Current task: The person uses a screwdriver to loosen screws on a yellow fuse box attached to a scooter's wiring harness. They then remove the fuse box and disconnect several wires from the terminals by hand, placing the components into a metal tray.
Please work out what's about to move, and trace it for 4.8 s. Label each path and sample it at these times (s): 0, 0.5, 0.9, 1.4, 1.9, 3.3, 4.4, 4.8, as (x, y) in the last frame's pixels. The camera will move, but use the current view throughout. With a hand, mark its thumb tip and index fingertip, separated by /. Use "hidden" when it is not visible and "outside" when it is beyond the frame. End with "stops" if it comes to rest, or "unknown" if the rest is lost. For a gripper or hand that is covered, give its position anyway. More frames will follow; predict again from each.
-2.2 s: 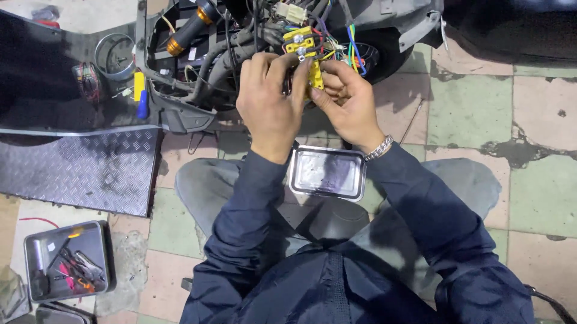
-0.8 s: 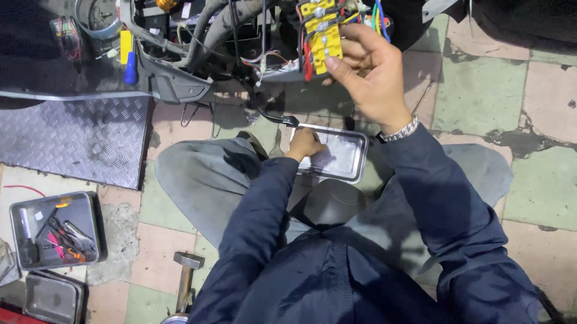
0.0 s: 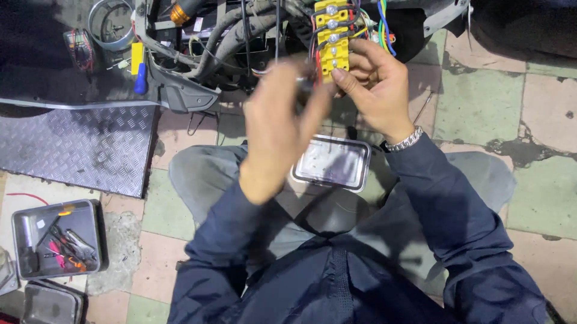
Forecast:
yellow terminal block (fuse box): (332, 40) (328, 41) (326, 47) (330, 49) (332, 48) (339, 51) (344, 39) (343, 38)
left hand: (335, 98)/(326, 85) (315, 51)/(313, 32) (315, 57)/(313, 34) (315, 58)/(306, 47) (316, 63)/(311, 54) (324, 54)/(330, 28) (330, 43)/(326, 31) (332, 31)/(325, 33)
right hand: (338, 77)/(347, 44) (350, 55)/(355, 35) (341, 54)/(344, 39) (351, 60)/(352, 47) (329, 71)/(349, 52) (340, 75)/(352, 56) (347, 71)/(350, 53) (344, 65)/(349, 53)

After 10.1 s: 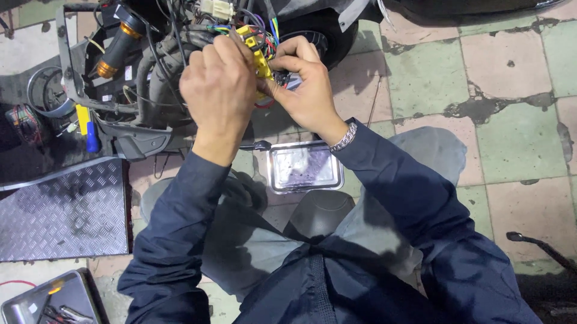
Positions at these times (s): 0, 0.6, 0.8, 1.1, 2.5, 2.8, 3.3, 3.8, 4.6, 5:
yellow terminal block (fuse box): (258, 58) (257, 78) (257, 79) (253, 75) (249, 73) (247, 79) (251, 82) (248, 84) (245, 84) (244, 83)
red and black wire bundle: (264, 103) (264, 103) (264, 103) (264, 103) (249, 91) (253, 101) (257, 111) stops
left hand: (231, 42)/(229, 59) (289, 172)/(285, 175) (288, 171)/(283, 172) (294, 179)/(294, 173) (248, 99)/(231, 110) (262, 107)/(250, 103) (261, 106)/(248, 105) (226, 86)/(224, 84) (223, 80)/(216, 70) (224, 81)/(217, 72)
right hand: (257, 86)/(268, 72) (262, 88)/(269, 73) (263, 91)/(269, 77) (260, 90)/(267, 77) (265, 90)/(265, 75) (263, 97)/(261, 85) (259, 95)/(268, 85) (259, 95)/(268, 84) (247, 98)/(258, 73) (250, 65)/(233, 46)

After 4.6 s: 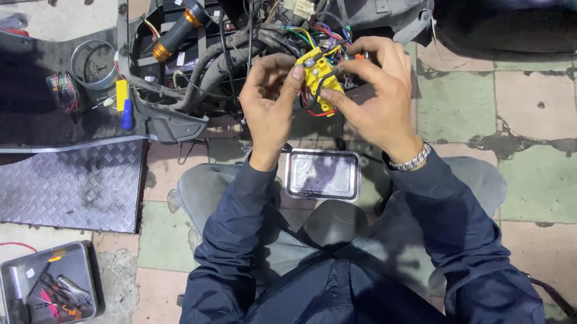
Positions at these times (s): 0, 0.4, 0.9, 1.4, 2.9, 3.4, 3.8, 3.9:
yellow terminal block (fuse box): (321, 81) (323, 79) (318, 77) (323, 77) (326, 81) (311, 154) (269, 124) (273, 125)
left hand: (300, 73)/(293, 63) (301, 75)/(295, 65) (298, 71)/(292, 63) (301, 75)/(287, 56) (325, 104)/(314, 86) (308, 158)/(311, 153) (276, 131)/(265, 128) (278, 133)/(271, 131)
right hand: (320, 95)/(337, 72) (336, 63)/(324, 41) (340, 60)/(338, 48) (335, 73)/(339, 56) (334, 69)/(325, 48) (363, 129)/(356, 109) (315, 127)/(306, 111) (310, 127)/(302, 110)

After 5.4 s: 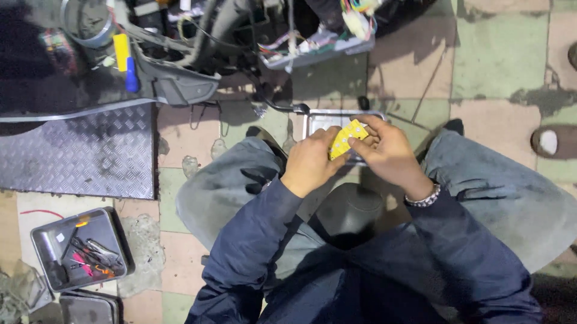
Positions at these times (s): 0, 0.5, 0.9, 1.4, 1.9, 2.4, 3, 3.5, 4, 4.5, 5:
yellow terminal block (fuse box): (347, 140) (326, 127) (330, 127) (327, 123) (327, 123) (325, 126) (341, 154) stops
left hand: (344, 157)/(335, 131) (320, 137)/(305, 137) (323, 141)/(310, 139) (324, 138)/(311, 135) (324, 137)/(310, 135) (322, 140)/(309, 138) (333, 123)/(325, 115) (376, 104)/(361, 84) (393, 87)/(378, 82) (431, 67)/(423, 46) outside
right hand: (351, 142)/(355, 117) (376, 139)/(376, 135) (361, 167)/(363, 163) (351, 174)/(352, 171) (350, 175)/(351, 171) (348, 178)/(349, 174) (358, 145)/(359, 139) (403, 131)/(401, 112) (408, 125)/(404, 109) (407, 122)/(403, 107) (406, 111)/(405, 98)

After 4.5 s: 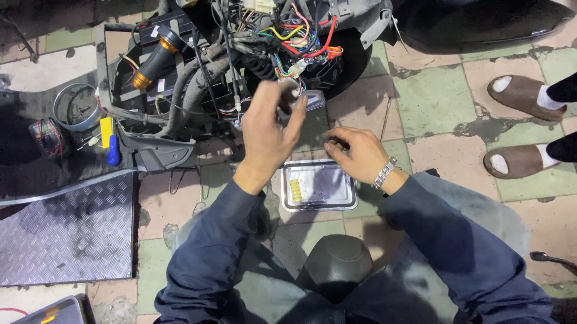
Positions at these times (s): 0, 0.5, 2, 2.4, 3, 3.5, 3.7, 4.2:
red and black wire bundle: (325, 45) (318, 43) (314, 118) (318, 128) (313, 119) (311, 119) (309, 122) (318, 129)
left hand: (304, 96)/(296, 85) (311, 51)/(308, 28) (311, 124)/(309, 115) (311, 129)/(312, 115) (301, 129)/(310, 105) (303, 110)/(307, 112) (303, 109)/(307, 114) (314, 113)/(314, 113)
right hand: (331, 148)/(327, 138) (327, 140)/(326, 132) (350, 106)/(331, 102) (316, 131)/(323, 125) (320, 125)/(326, 130) (327, 122)/(315, 133) (323, 126)/(312, 140) (320, 129)/(309, 143)

